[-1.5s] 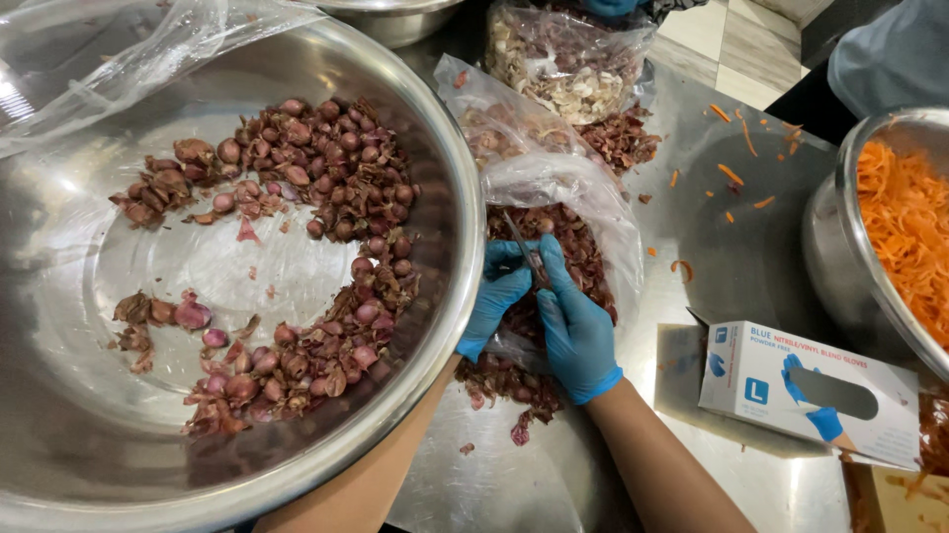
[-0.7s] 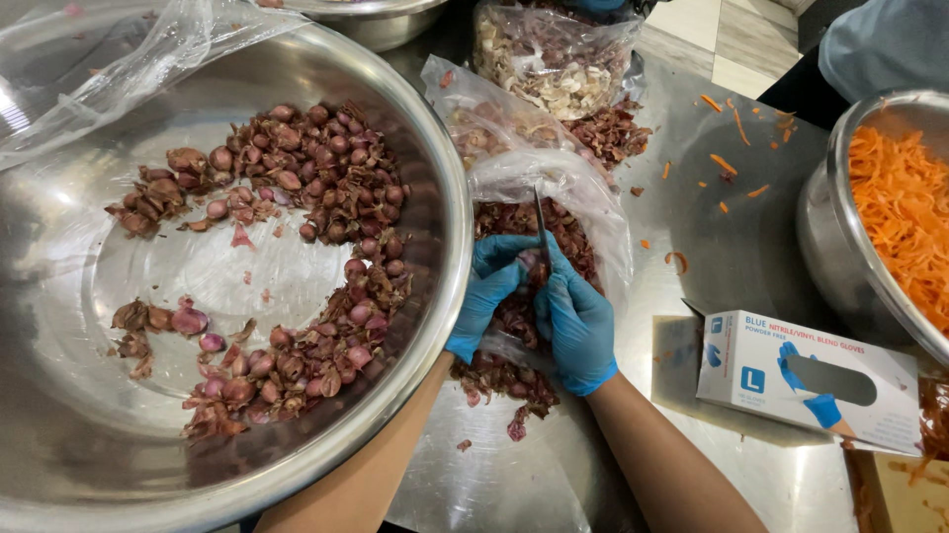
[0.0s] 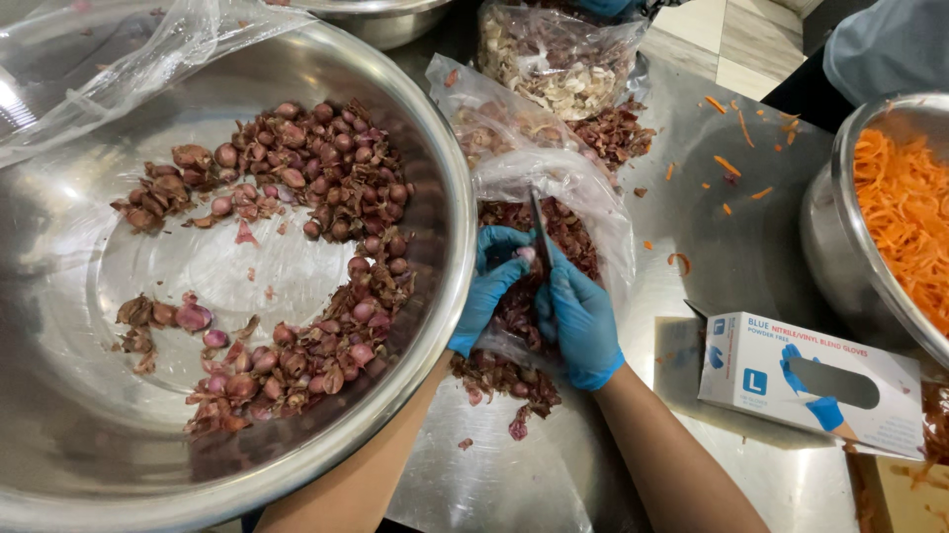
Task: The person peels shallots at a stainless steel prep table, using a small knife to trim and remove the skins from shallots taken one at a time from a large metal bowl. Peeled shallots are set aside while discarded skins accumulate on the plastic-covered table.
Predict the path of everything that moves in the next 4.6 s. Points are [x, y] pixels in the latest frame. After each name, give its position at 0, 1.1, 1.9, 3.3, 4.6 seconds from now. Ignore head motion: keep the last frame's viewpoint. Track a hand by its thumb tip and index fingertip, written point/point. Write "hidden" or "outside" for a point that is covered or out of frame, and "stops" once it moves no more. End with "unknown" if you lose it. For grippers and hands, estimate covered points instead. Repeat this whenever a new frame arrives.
small knife: [543, 249] [535, 270] [537, 268] [535, 268] [570, 254]
small purple shallot: [525, 256] [535, 263] [541, 269] [536, 262] [528, 252]
left hand: [530, 259]/[526, 238] [528, 266]/[525, 255] [536, 269]/[539, 262] [533, 275]/[532, 251] [524, 259]/[532, 237]
right hand: [555, 273]/[543, 243] [546, 294]/[550, 245] [553, 294]/[559, 243] [556, 295]/[557, 240] [581, 269]/[583, 229]

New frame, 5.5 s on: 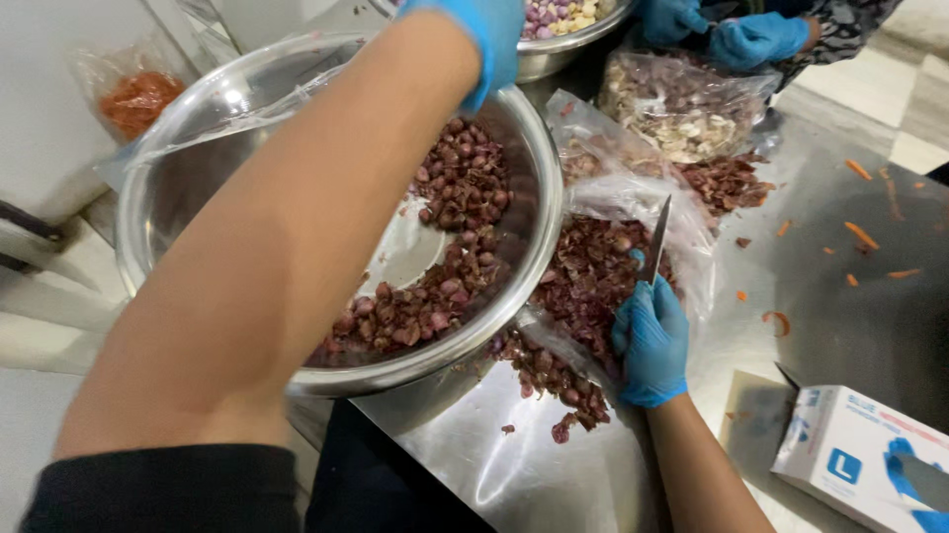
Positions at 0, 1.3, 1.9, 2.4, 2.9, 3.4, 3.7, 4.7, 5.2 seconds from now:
left hand: [518, 67]/[504, 55] [566, 437]/[514, 327] [546, 417]/[555, 391] [521, 363]/[534, 341] [512, 374]/[520, 349] [559, 345]/[559, 328] [529, 357]/[548, 347] [583, 410]/[579, 389] [468, 437]/[480, 418]

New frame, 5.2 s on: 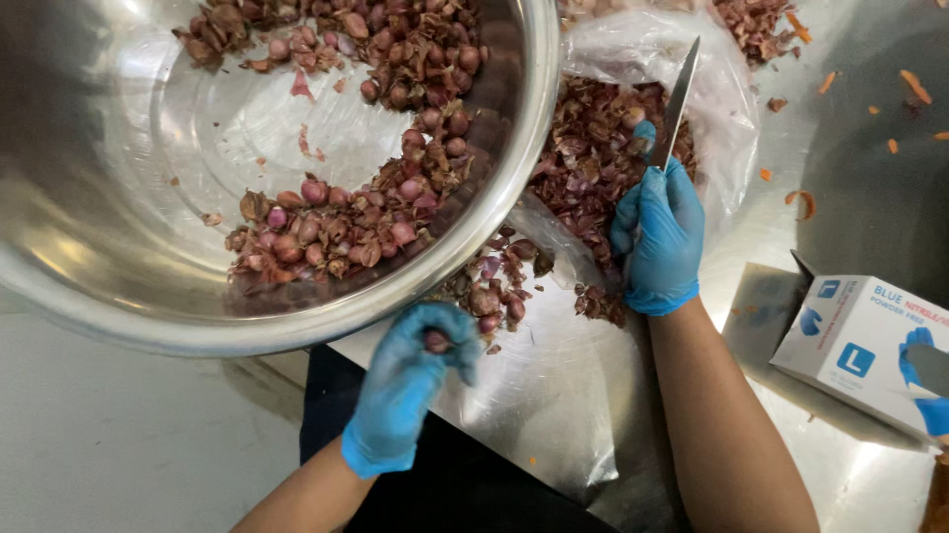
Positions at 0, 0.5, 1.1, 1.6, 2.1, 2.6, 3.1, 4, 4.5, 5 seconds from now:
small knife: [669, 124] [668, 124] [645, 198] [671, 175] [599, 198] [602, 210] [615, 215] [646, 174] [595, 181] [598, 170]
small reddish shallot: [436, 341] [513, 275] [595, 205] [603, 194] [586, 194] [583, 201] [596, 215] [604, 197] [597, 181] [589, 186]
left hand: [452, 356]/[463, 335] [495, 331]/[487, 295] [593, 228]/[609, 204] [601, 195]/[607, 190] [590, 191]/[603, 182] [600, 220]/[592, 207] [612, 237]/[606, 228] [604, 202]/[610, 205] [582, 184]/[599, 165] [590, 205]/[590, 182]
right hand: [652, 173]/[643, 137] [647, 172]/[641, 138] [641, 223]/[649, 168] [623, 207]/[623, 189] [608, 232]/[627, 168] [612, 245]/[613, 185] [622, 244]/[622, 206] [656, 196]/[630, 201] [610, 221]/[630, 160] [611, 216]/[621, 156]

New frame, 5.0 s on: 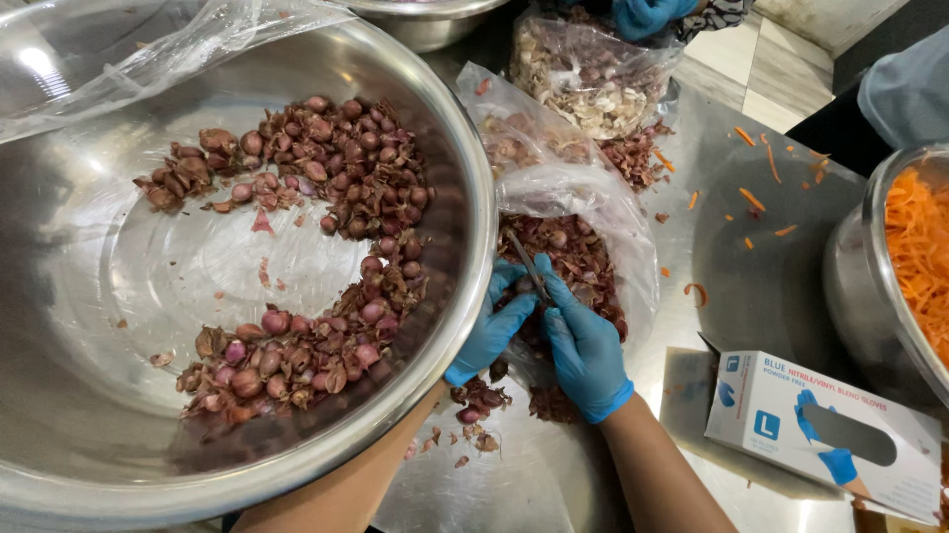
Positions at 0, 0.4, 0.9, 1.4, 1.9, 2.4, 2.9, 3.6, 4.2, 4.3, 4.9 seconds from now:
small knife: [534, 275] [533, 277] [531, 280] [541, 292] [543, 292] [546, 292] [533, 278] [574, 267] [562, 337] [554, 323] [567, 314]
left hand: [530, 302]/[527, 283] [531, 296]/[532, 277] [523, 293]/[522, 271] [525, 292]/[523, 267] [535, 291]/[540, 261] [540, 298]/[546, 274] [539, 301]/[541, 282] [544, 287]/[555, 254] [546, 290]/[525, 285] [542, 287]/[520, 274] [556, 285]/[523, 284]
right hand: [550, 313]/[551, 263] [577, 306]/[582, 253] [552, 321]/[547, 272] [553, 320]/[549, 263] [558, 315]/[552, 258] [560, 316]/[563, 257] [550, 310]/[552, 265] [583, 286]/[559, 284] [535, 333]/[546, 327] [533, 326]/[547, 315] [535, 333]/[538, 326]

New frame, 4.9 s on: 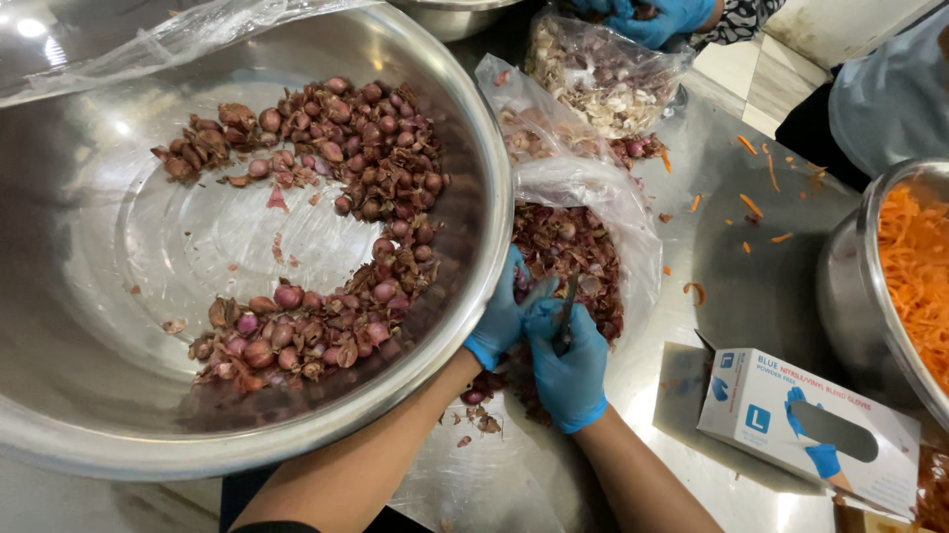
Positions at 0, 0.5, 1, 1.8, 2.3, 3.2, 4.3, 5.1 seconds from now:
small knife: [568, 308] [601, 285] [585, 292] [539, 276] [591, 268] [608, 280] [540, 273] [559, 269]
small reddish shallot: [522, 280] [528, 293] [533, 285] [540, 271] [544, 276] [522, 294] [538, 289] [549, 295]
left hand: [558, 280]/[525, 277] [561, 291]/[531, 284] [549, 283]/[534, 286] [531, 272]/[542, 262] [542, 274]/[542, 267] [521, 273]/[524, 275] [540, 297]/[536, 280] [550, 294]/[549, 288]
right hand: [535, 325]/[539, 319] [545, 323]/[559, 308] [535, 331]/[545, 316] [548, 309]/[552, 264] [595, 290]/[587, 254] [567, 300]/[575, 289] [553, 309]/[559, 269] [571, 291]/[552, 289]

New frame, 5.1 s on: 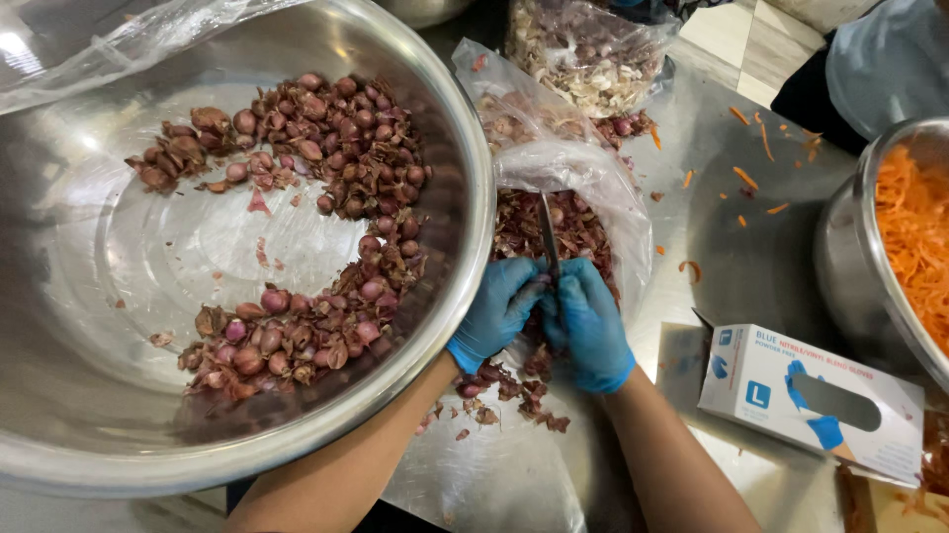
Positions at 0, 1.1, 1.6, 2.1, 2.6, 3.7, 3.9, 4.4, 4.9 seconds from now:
small knife: [552, 255] [535, 259] [537, 266] [536, 273] [574, 257] [621, 230] outside [640, 232] [578, 295]
small reddish shallot: [543, 281] [526, 265] [527, 259] [534, 258] [541, 283] [565, 92] [572, 38] hidden hidden
small unpeeled shallot: hidden [494, 273] hidden hidden hidden hidden hidden hidden [545, 289]
left hand: [544, 281]/[543, 274] [528, 262]/[524, 264] [522, 263]/[531, 257] [525, 260]/[542, 270] [544, 290]/[534, 285] [569, 277]/[563, 274] [566, 274]/[563, 266] [557, 292]/[559, 271] [542, 297]/[549, 272]
right hand: [565, 276]/[546, 276] [543, 288]/[541, 247] [552, 285]/[543, 248] [547, 291]/[551, 240] [551, 284]/[544, 263] [590, 250]/[590, 245] [566, 44]/[587, 9] [628, 247]/[598, 228] [587, 315]/[569, 278]

